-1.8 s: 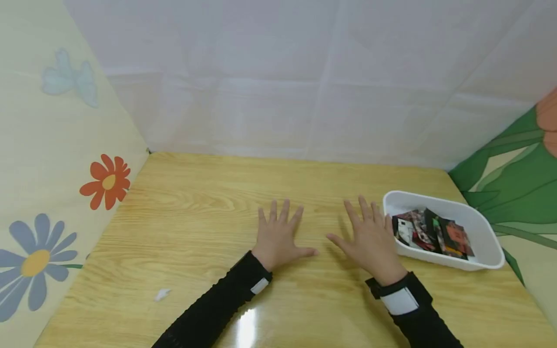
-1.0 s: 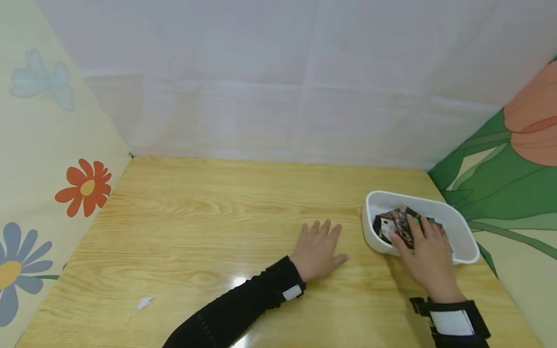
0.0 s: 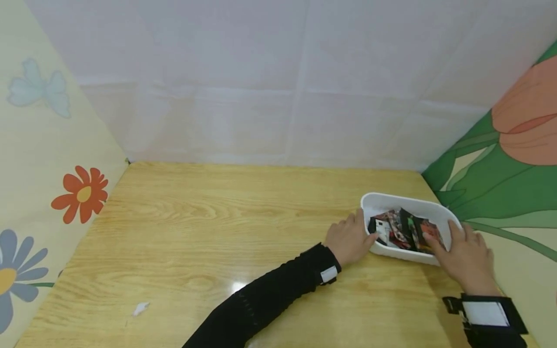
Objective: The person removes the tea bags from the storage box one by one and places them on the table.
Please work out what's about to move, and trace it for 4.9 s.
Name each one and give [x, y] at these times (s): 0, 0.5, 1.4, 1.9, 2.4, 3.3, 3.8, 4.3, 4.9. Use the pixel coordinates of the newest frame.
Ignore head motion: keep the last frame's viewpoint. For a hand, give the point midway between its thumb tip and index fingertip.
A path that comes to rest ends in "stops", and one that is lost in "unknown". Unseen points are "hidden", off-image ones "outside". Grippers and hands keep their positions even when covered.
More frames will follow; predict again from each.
white plastic storage box: [411, 229] [410, 229] [400, 229] [391, 232] [383, 238] [378, 245] stops
left hand: [381, 222] [382, 214] [369, 218] [362, 224] [353, 232] [344, 236] [373, 252] [375, 248] [372, 247]
right hand: [451, 228] [460, 228] [453, 223] [441, 226] [441, 235] [433, 239] stops

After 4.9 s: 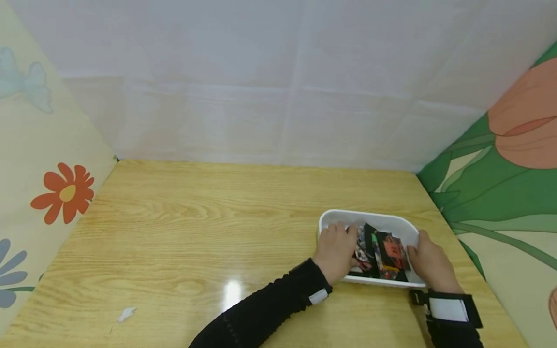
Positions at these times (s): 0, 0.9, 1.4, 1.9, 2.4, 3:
yellow and black tea bag: hidden hidden [343, 247] [341, 224] [302, 208] [228, 195]
left hand: [367, 250] [366, 245] [364, 239] [350, 217] [309, 198] [231, 190]

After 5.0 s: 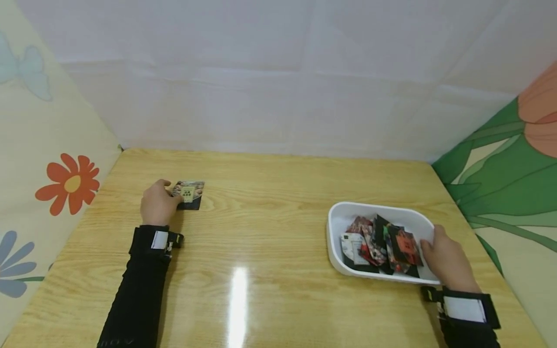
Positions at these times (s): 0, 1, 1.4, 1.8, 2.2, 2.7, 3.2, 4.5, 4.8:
left hand: [184, 189] [306, 219] [342, 234] [363, 244] [368, 247] [373, 247] [370, 243] [371, 237] [372, 233]

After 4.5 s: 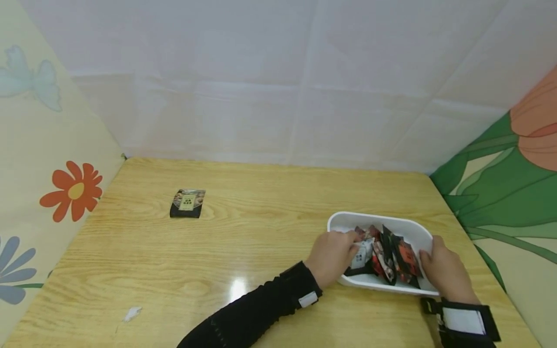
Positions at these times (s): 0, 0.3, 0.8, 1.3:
white and black tea bag: [361, 257] [359, 253] [351, 240] [342, 226]
left hand: [371, 246] [371, 242] [364, 226] [348, 214]

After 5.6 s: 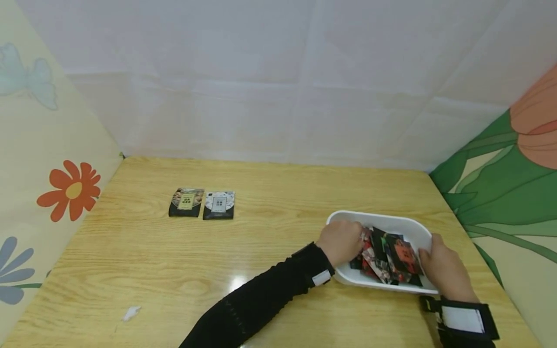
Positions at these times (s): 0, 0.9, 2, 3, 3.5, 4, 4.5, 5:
red and black tea bag: [366, 240] [366, 251] [357, 227] [293, 203] [266, 205] [257, 207] stops
left hand: [371, 241] [377, 245] [368, 215] [300, 188] [276, 193] [264, 196] [260, 196] [278, 195]

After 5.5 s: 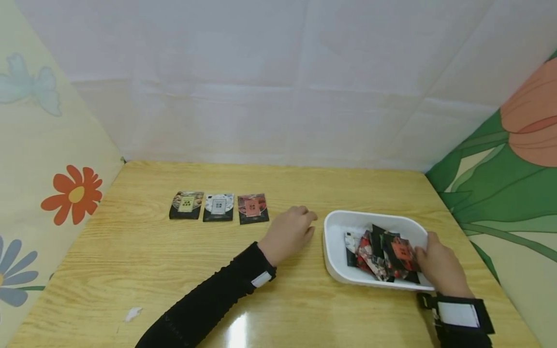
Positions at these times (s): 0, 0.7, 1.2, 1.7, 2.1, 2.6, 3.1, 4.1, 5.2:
white and black tea bag: [352, 247] hidden hidden hidden hidden hidden [360, 247] [343, 227] [296, 211]
left hand: [327, 224] [375, 254] [377, 249] [377, 247] [372, 244] unknown

